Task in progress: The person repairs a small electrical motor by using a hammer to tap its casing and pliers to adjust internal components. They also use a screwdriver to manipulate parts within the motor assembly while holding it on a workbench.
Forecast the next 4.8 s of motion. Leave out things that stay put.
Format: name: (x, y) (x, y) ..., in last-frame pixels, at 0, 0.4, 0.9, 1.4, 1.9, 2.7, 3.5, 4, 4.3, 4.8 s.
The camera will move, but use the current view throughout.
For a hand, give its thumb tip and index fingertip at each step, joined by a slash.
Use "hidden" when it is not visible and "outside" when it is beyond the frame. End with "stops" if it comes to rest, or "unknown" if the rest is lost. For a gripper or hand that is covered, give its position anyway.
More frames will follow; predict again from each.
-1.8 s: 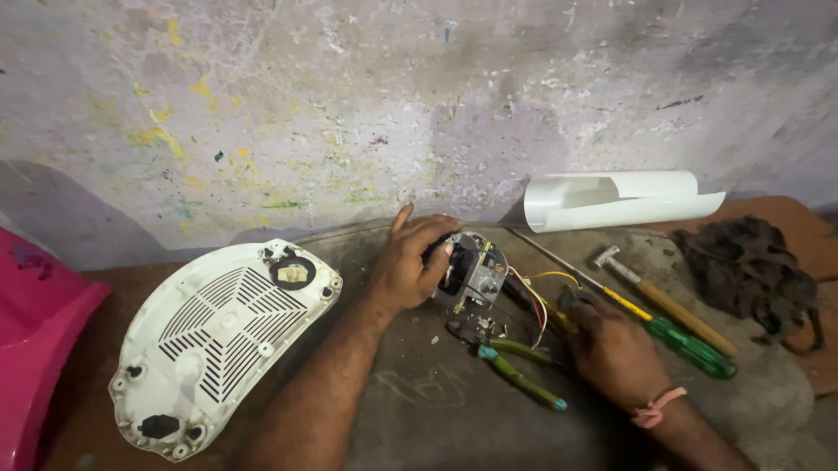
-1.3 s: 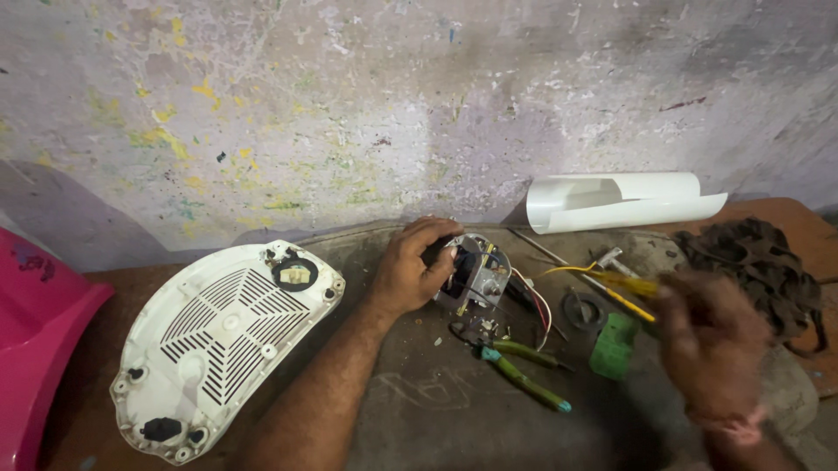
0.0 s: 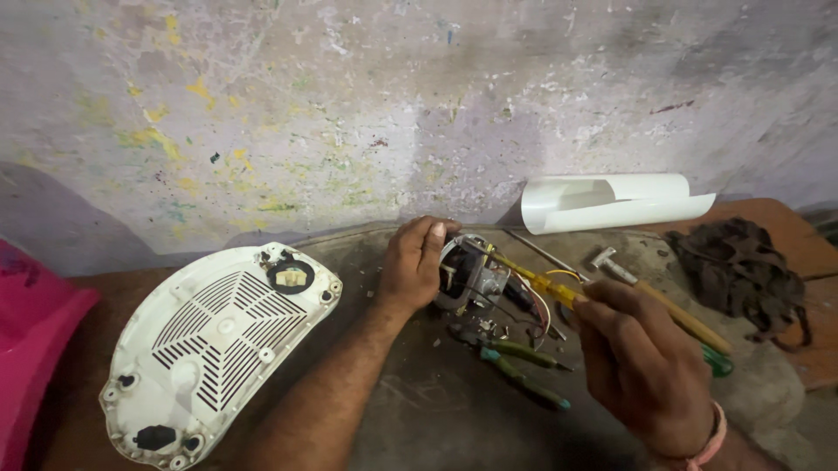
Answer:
yellow-handled screwdriver: (547, 287) (549, 287) (549, 285) (545, 283) (538, 278) (542, 254) (527, 244) (527, 246) (535, 244) (528, 242)
right hand: (576, 319)/(585, 302) (583, 317)/(590, 307) (588, 316)/(586, 307) (585, 315)/(585, 304) (596, 323)/(570, 310) (563, 268)/(539, 243) (566, 285)/(531, 246) (564, 276)/(538, 236) (567, 252)/(548, 245) (569, 269)/(548, 252)

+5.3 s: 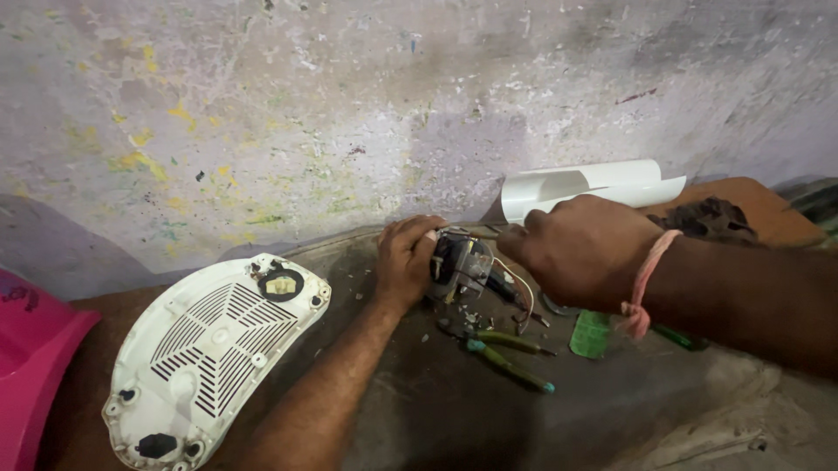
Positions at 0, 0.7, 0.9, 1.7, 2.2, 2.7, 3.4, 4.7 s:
small grey electric motor with wires: (462, 264) (459, 269) (460, 267) (448, 275) (453, 280) (455, 269) (451, 271) (458, 269)
yellow-handled screwdriver: (495, 238) (561, 243) hidden hidden hidden hidden hidden (560, 297)
left hand: (430, 235)/(439, 223) (434, 244)/(442, 227) (433, 245)/(443, 228) (425, 254)/(437, 236) (455, 281)/(426, 220) (450, 273)/(418, 218) (447, 279)/(424, 224) (446, 270)/(435, 227)
right hand: (534, 271)/(519, 248) (576, 259)/(565, 240) (591, 299)/(577, 278) (474, 240)/(460, 231) (482, 267)/(466, 246) (488, 255)/(468, 232) (478, 260)/(461, 235) (545, 219)/(558, 212)

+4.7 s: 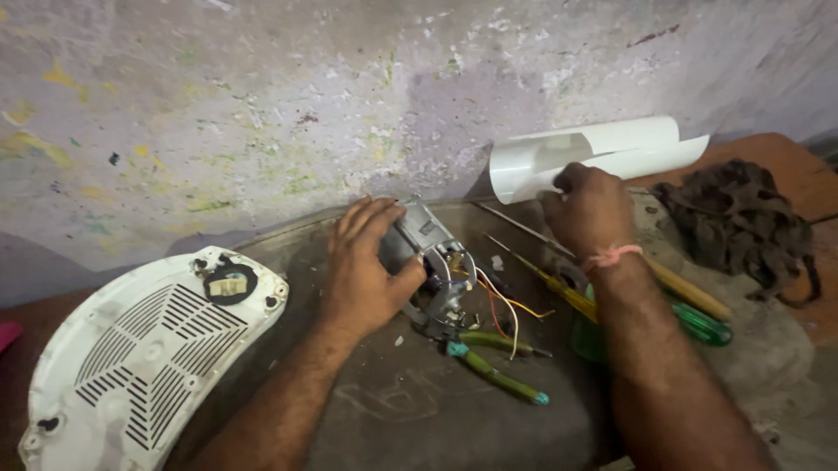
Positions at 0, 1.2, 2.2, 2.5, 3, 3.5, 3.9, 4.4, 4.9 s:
small grey electric motor with wires: (429, 262) (421, 269) (412, 267) stops
small hammer with wooden handle: (668, 279) (637, 237) (438, 348) (443, 327) (438, 349) (436, 334) (430, 341) (411, 352) (414, 347)
left hand: (414, 263)/(399, 210) (421, 277)/(377, 191) (411, 284)/(386, 201) stops
right hand: (539, 193)/(555, 182) (621, 241)/(624, 232) (456, 298)/(438, 231) (454, 277)/(444, 226) (454, 303)/(441, 245) (455, 291)/(446, 234) (462, 314)/(455, 253) (450, 321)/(430, 256) (455, 315)/(433, 251)

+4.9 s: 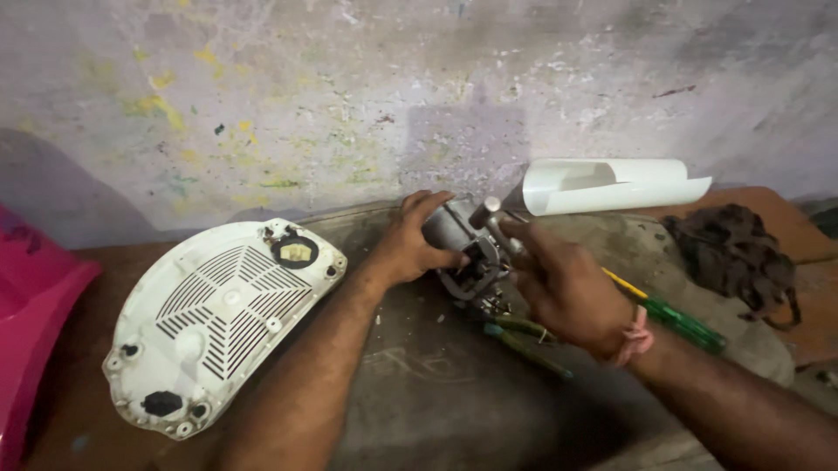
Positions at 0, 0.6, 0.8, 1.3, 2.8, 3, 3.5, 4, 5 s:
small hammer with wooden handle: (526, 271) (532, 241) (549, 238) (537, 255) (534, 264) (535, 258) (527, 280) (528, 288) (525, 293)
right hand: (519, 279)/(507, 227) (513, 240)/(488, 202) (524, 235)/(516, 191) (520, 250)/(511, 215) (517, 261)/(512, 216) (521, 261)/(516, 217) (520, 285)/(512, 241) (516, 288)/(515, 247) (543, 314)/(498, 265)

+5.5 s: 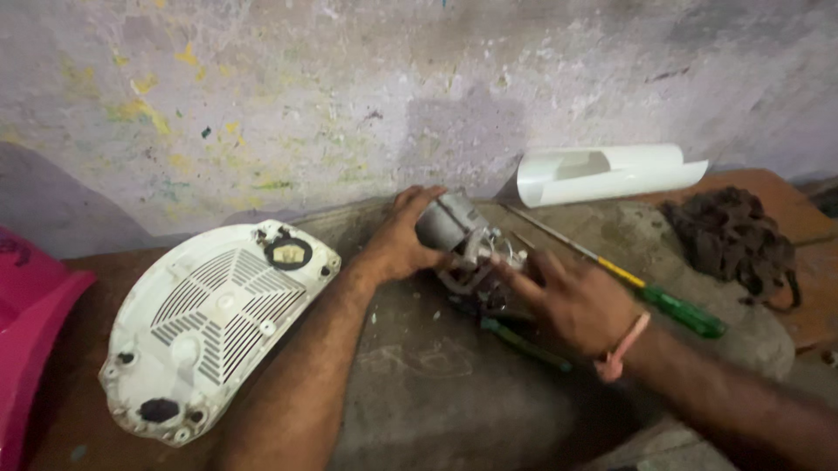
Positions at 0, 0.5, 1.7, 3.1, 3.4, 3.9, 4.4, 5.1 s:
small hammer with wooden handle: (524, 283) (534, 275) (531, 258) (518, 257) (515, 245) (512, 247) (594, 236) (676, 271)
left hand: (455, 268)/(440, 189) (453, 267)/(442, 186) (454, 268)/(441, 189) (457, 269)/(443, 186) (459, 268)/(443, 186) (456, 264)/(443, 186) (454, 265)/(439, 185) (471, 250)/(444, 186)
right hand: (542, 302)/(491, 256) (523, 277)/(519, 225) (517, 241)/(512, 211) (505, 256)/(490, 213) (511, 272)/(476, 221) (511, 265)/(483, 227) (584, 234)/(578, 208) (619, 246)/(627, 229)

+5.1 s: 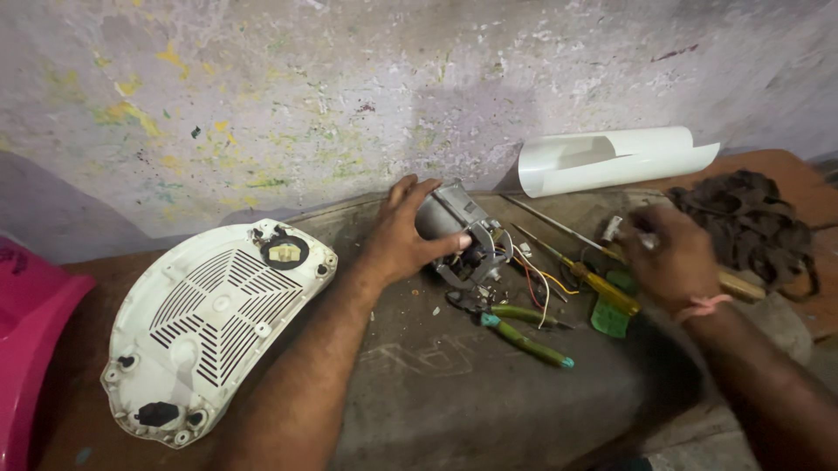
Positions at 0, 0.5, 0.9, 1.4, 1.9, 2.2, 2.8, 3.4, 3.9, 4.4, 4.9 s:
yellow-handled screwdriver: (583, 272) (583, 272) (588, 260) (604, 249) (543, 307) (539, 306) (542, 306) (540, 303) (546, 301) stops
left hand: (465, 245)/(436, 179) (462, 230)/(450, 197) (461, 233)/(451, 198) (471, 238)/(455, 198) (485, 260)/(455, 196) (485, 257)/(455, 196) (484, 256)/(458, 196) (485, 259)/(470, 215) (493, 252)/(469, 217) (498, 249)/(477, 215) (495, 240)/(472, 199)
right hand: (621, 235)/(629, 217) (549, 249)/(553, 237) (607, 272)/(614, 266) (620, 273)/(620, 248) (552, 340)/(545, 304) (545, 344)/(542, 303) (559, 335)/(548, 305) (545, 330)/(540, 295) (547, 320)/(540, 294) (562, 311)/(548, 295) (544, 317)/(531, 295)

